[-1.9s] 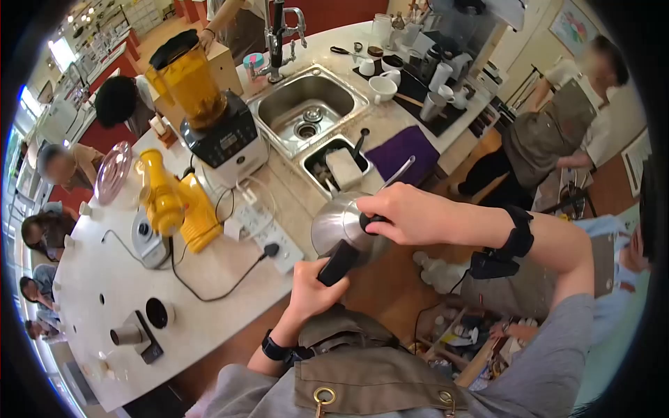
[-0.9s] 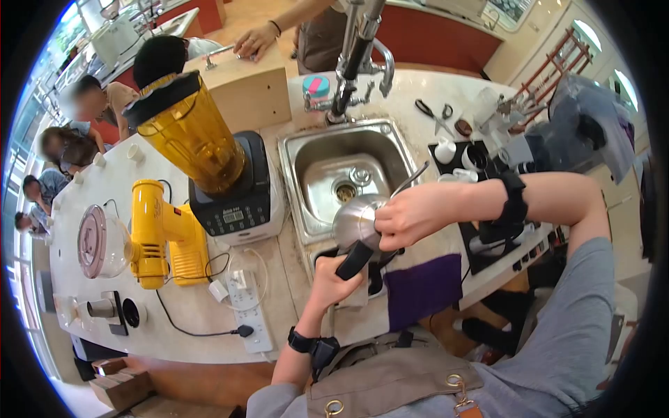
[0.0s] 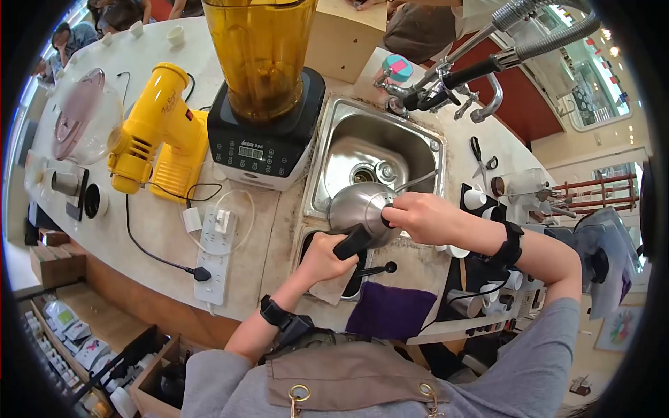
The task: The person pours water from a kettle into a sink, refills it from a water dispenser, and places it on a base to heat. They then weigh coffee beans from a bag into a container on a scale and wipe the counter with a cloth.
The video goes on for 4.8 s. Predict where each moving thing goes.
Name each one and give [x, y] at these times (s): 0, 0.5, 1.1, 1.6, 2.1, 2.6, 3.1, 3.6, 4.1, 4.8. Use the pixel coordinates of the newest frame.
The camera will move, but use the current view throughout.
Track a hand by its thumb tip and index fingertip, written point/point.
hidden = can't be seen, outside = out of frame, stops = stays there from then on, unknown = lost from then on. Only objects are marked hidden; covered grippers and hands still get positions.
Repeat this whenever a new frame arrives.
stainless steel gooseneck kettle with black handle: [362, 214] [368, 216] [378, 220] [397, 183] [384, 174] [388, 174] [377, 159] [377, 154] [388, 168] [405, 165]
steel kettle lid with black knob: [384, 211] [418, 203] [470, 262] [468, 306] [450, 326] [444, 329] stops
left hand: [355, 256]/[351, 247] [359, 257]/[356, 247] [366, 250]/[354, 250] [402, 214]/[391, 208] [393, 202]/[382, 193] [386, 210]/[384, 204] [375, 207]/[371, 207] [374, 206]/[373, 206] [381, 220]/[380, 219] [396, 206]/[397, 207]
right hand: [398, 226]/[399, 218] [449, 221]/[445, 219] [471, 271]/[479, 267] [466, 311]/[473, 310] [448, 332]/[453, 329] [443, 335]/[448, 332] stops

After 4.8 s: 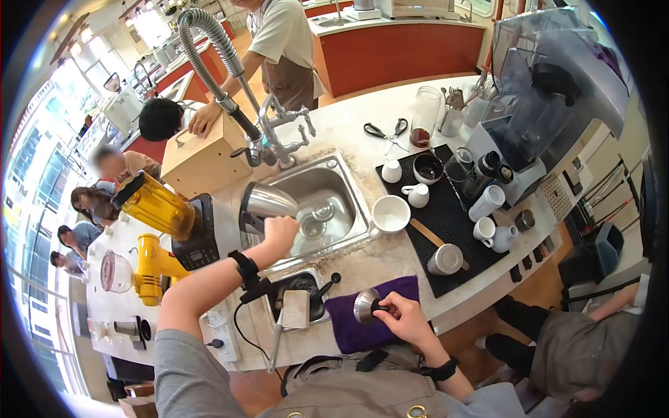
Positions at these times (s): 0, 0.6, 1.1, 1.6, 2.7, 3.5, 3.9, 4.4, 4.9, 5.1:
stainless steel gooseneck kettle with black handle: [268, 207] [268, 210] [262, 211] [270, 224] [197, 361] outside hidden hidden hidden hidden
steel kettle lid with black knob: [367, 306] [373, 306] [367, 307] [371, 303] [349, 303] hidden hidden hidden hidden hidden
left hand: [285, 234]/[288, 234] [289, 241]/[289, 238] [287, 237]/[288, 239] [289, 242]/[288, 239] [198, 391]/[195, 390] outside unknown
right hand: [376, 314]/[385, 307] [380, 314]/[390, 308] [376, 312]/[384, 307] [383, 307]/[386, 302] [379, 333]/[377, 332] outside unknown

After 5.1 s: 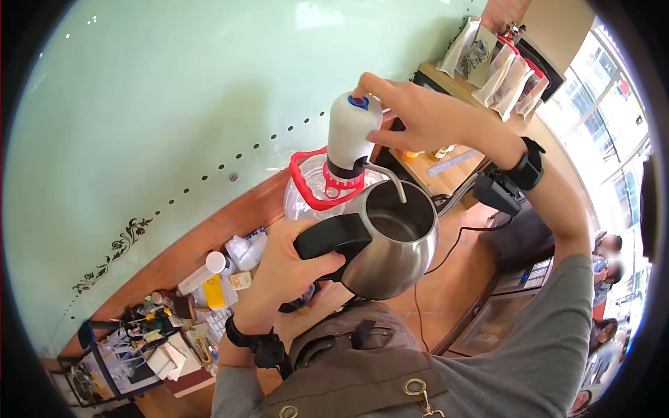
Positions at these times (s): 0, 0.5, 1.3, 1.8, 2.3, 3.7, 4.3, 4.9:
stainless steel gooseneck kettle with black handle: [387, 239] [400, 231] [403, 228] [401, 231] [401, 231] [404, 240] stops
left hand: [341, 256]/[340, 248] [346, 253]/[344, 236] [349, 254]/[351, 240] [346, 256]/[341, 239] [349, 260]/[348, 245] [353, 266]/[351, 252] stops
right hand: [382, 137]/[357, 95] [373, 139]/[334, 92] [376, 137]/[334, 93] [377, 138]/[333, 94] [375, 136]/[347, 97] [382, 132]/[345, 97] stops

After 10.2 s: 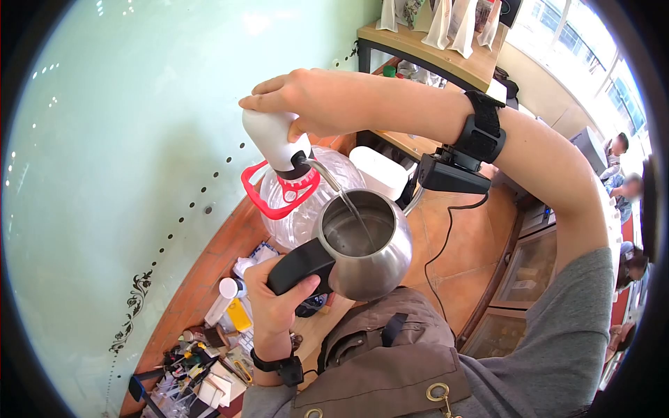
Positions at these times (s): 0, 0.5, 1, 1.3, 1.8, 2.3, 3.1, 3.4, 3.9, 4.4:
stainless steel gooseneck kettle with black handle: [361, 245] [362, 244] [362, 245] [362, 243] [363, 244] [362, 243] [343, 240] [339, 235] [344, 233] [344, 232]
left hand: [315, 280]/[309, 263] [317, 281]/[311, 264] [316, 281]/[309, 264] [318, 279]/[311, 262] [317, 280]/[309, 263] [318, 280]/[312, 257] [310, 279]/[306, 272] [307, 280]/[299, 273] stops
right hand: [296, 132]/[251, 107] [298, 131]/[253, 107] [299, 132]/[252, 107] [298, 131]/[252, 107] [297, 131]/[251, 107] [298, 130]/[252, 108] [298, 121]/[248, 107] [299, 120]/[249, 105] [300, 120]/[252, 107] [286, 116]/[260, 111]

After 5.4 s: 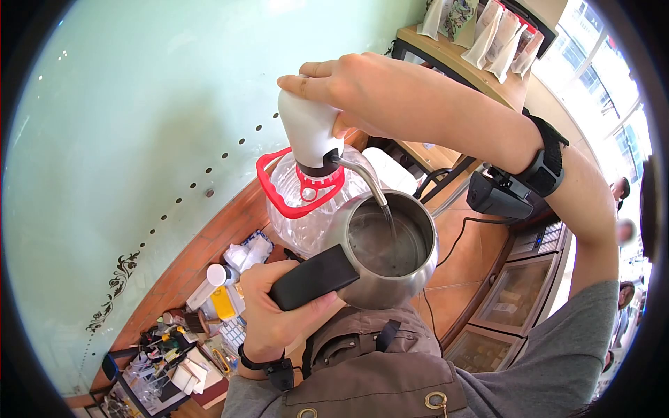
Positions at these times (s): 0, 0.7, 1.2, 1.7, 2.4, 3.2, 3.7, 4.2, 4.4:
stainless steel gooseneck kettle with black handle: [380, 249] [381, 250] [382, 250] [383, 253] [378, 270] stops
left hand: [330, 289]/[322, 280] [331, 290]/[323, 283] [332, 291]/[324, 284] [333, 288]/[323, 279] [333, 301]/[330, 292] stops
right hand: [351, 120]/[295, 86] [352, 119]/[294, 87] [338, 106]/[304, 94] [348, 118]/[308, 99] [339, 122]/[312, 83] [340, 122]/[316, 81] [336, 122]/[308, 78] [336, 123]/[312, 84] [336, 122]/[312, 85]

